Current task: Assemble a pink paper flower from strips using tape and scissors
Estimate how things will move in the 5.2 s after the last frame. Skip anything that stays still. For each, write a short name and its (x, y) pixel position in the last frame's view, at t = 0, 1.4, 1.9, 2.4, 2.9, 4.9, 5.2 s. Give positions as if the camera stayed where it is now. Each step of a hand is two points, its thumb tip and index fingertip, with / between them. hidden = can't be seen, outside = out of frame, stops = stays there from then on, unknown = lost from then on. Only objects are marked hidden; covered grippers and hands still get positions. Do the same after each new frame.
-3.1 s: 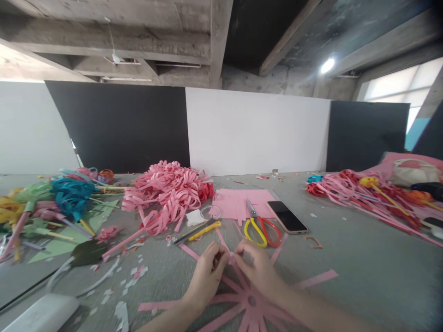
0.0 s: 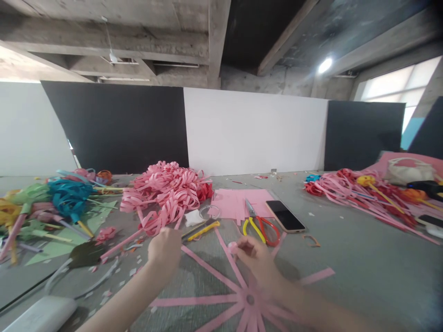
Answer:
right hand: (235, 247)/(237, 250) (235, 255)/(234, 261) (234, 256)/(233, 261) (234, 255)/(233, 260) (233, 255)/(231, 261) (237, 244)/(238, 248) (235, 247)/(237, 253)

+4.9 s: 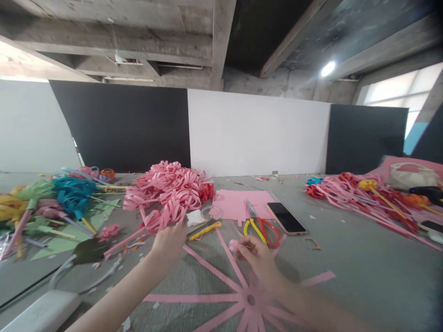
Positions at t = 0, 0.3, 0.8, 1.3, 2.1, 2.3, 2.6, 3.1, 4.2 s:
small pink paper disc: (234, 246) (232, 249) (231, 258) (232, 257) stops
left hand: (180, 236)/(188, 238) (225, 245)/(228, 248) (223, 259)/(229, 265) (225, 260)/(230, 268) (228, 256)/(230, 263) (228, 258)/(231, 265) (230, 256)/(230, 265) (230, 256)/(230, 266) (227, 257)/(234, 266)
right hand: (239, 244)/(240, 249) (237, 247)/(238, 253) (234, 255)/(233, 260) (234, 256)/(232, 260) (234, 254)/(232, 259) (235, 254)/(232, 258) (235, 252)/(232, 257) (235, 253)/(234, 258) (234, 255)/(231, 261)

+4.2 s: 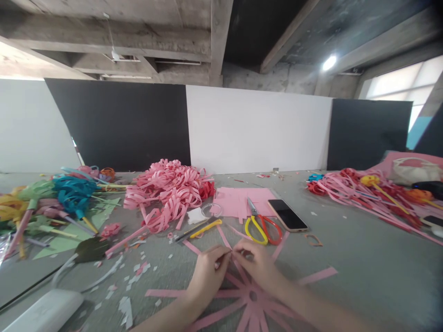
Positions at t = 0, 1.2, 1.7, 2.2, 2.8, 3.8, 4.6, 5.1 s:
left hand: (228, 254)/(235, 263) (226, 255)/(231, 268) (214, 250)/(215, 260) unknown
right hand: (235, 253)/(232, 259) (234, 254)/(230, 259) (234, 248)/(234, 256) (237, 244)/(235, 249) (234, 252)/(233, 254) (235, 254)/(234, 260) stops

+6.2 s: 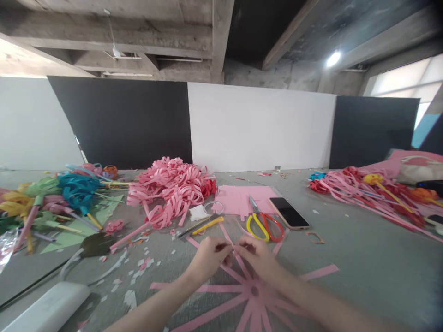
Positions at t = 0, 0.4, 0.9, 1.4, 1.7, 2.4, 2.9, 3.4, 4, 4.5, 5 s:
left hand: (233, 247)/(233, 258) (229, 245)/(232, 250) (230, 253)/(235, 263) (229, 248)/(233, 257) (230, 244)/(233, 251) (228, 251)/(233, 261) (228, 251)/(229, 263) (228, 251)/(229, 264) (209, 237)/(210, 243) (160, 223)/(162, 231) (210, 272)/(216, 278)
right hand: (237, 245)/(235, 253) (238, 245)/(236, 252) (239, 256)/(235, 257) (238, 250)/(235, 253) (239, 244)/(236, 251) (237, 248)/(234, 254) (236, 248)/(232, 253) (236, 248)/(233, 254) (239, 243)/(238, 249) (239, 244)/(235, 244) (240, 244)/(237, 244)

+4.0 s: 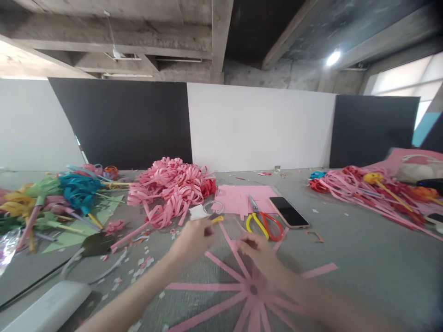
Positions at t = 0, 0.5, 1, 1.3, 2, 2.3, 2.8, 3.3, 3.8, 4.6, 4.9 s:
small pink paper disc: (236, 244) (234, 242) (236, 241) (244, 227) (252, 277) (252, 285) (253, 284) (253, 283) (254, 284) hidden hidden
left hand: (208, 236)/(209, 242) (160, 223)/(162, 230) (210, 271)/(215, 277) (254, 319)/(256, 297) (245, 318)/(252, 296) (247, 319)/(253, 295) (244, 320)/(252, 292) (251, 326)/(254, 308) outside/(259, 307) outside/(264, 284) (249, 320)/(265, 288)
right hand: (238, 242)/(237, 248) (238, 243)/(234, 243) (239, 243)/(236, 243) (249, 228)/(245, 229) (258, 269)/(258, 266) (261, 275)/(258, 272) (261, 275)/(255, 273) (261, 276)/(254, 275) (262, 253)/(266, 259) (260, 262)/(263, 268) (260, 263)/(262, 270)

